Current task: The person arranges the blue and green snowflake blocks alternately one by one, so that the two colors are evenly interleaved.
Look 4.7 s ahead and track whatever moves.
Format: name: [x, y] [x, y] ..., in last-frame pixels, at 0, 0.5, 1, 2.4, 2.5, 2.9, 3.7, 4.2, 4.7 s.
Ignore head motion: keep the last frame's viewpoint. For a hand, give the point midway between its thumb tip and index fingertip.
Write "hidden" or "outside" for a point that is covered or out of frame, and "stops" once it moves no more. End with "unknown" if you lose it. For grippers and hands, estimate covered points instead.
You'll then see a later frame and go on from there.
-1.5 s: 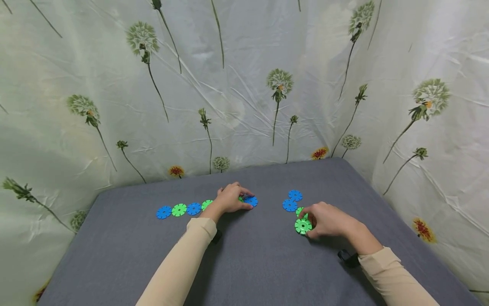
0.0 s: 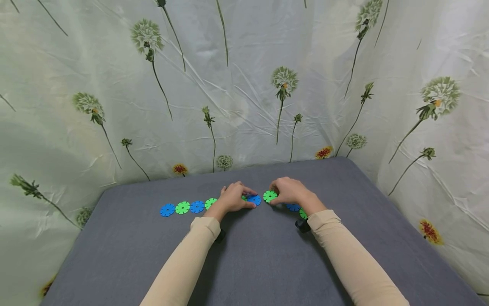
left hand: [255, 201] [255, 202] [255, 201] [255, 202] [255, 202] [255, 202] [262, 200] [267, 201] [266, 201]
right hand: [268, 199] [267, 202] [266, 202] [296, 191] [296, 191] [292, 193] [290, 207] stops

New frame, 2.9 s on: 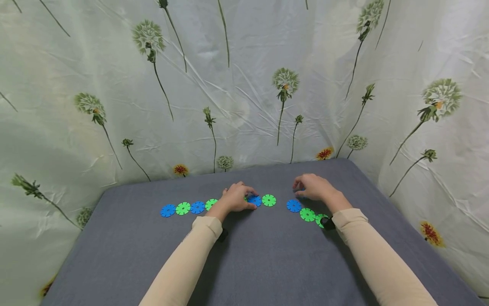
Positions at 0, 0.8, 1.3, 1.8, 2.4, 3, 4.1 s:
blue snowflake block: [294, 206] [294, 205] [294, 206] [293, 205] [293, 205] [290, 199] [283, 198]
left hand: [256, 203] [263, 201] [268, 202] stops
right hand: [293, 194] [291, 209] [291, 209] [290, 208] [290, 208] [286, 202] [280, 200]

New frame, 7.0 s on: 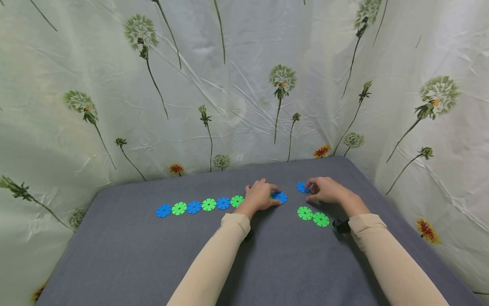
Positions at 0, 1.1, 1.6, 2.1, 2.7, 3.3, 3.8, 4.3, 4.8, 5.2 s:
green snowflake block: [305, 213] [305, 212] [304, 210] [304, 208] [297, 197] stops
right hand: [304, 196] [301, 217] [299, 213] [300, 213] [294, 200] [290, 199] [290, 198] [294, 195] [302, 189] [303, 189]

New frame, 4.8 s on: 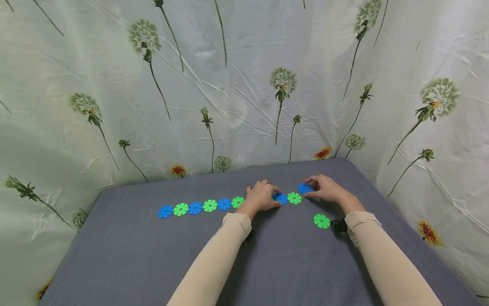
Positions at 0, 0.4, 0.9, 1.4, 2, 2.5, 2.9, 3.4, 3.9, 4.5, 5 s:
left hand: [280, 200] [280, 199] [288, 197] [292, 198] stops

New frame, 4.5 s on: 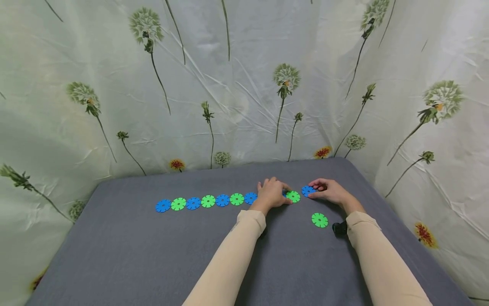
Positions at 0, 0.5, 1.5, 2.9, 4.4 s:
left hand: [291, 196] [291, 197] [291, 196] [291, 196] [305, 194]
right hand: [307, 191] [310, 191] [307, 192] [305, 198] [318, 216]

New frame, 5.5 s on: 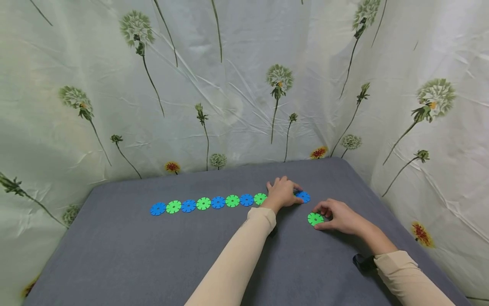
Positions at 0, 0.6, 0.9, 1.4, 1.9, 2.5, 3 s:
green snowflake block: [316, 219] [317, 219] [318, 219] [326, 204] [325, 197] [323, 196] [317, 195]
right hand: [311, 223] [312, 221] [313, 223] [321, 208] [321, 199] [318, 198] [314, 197]

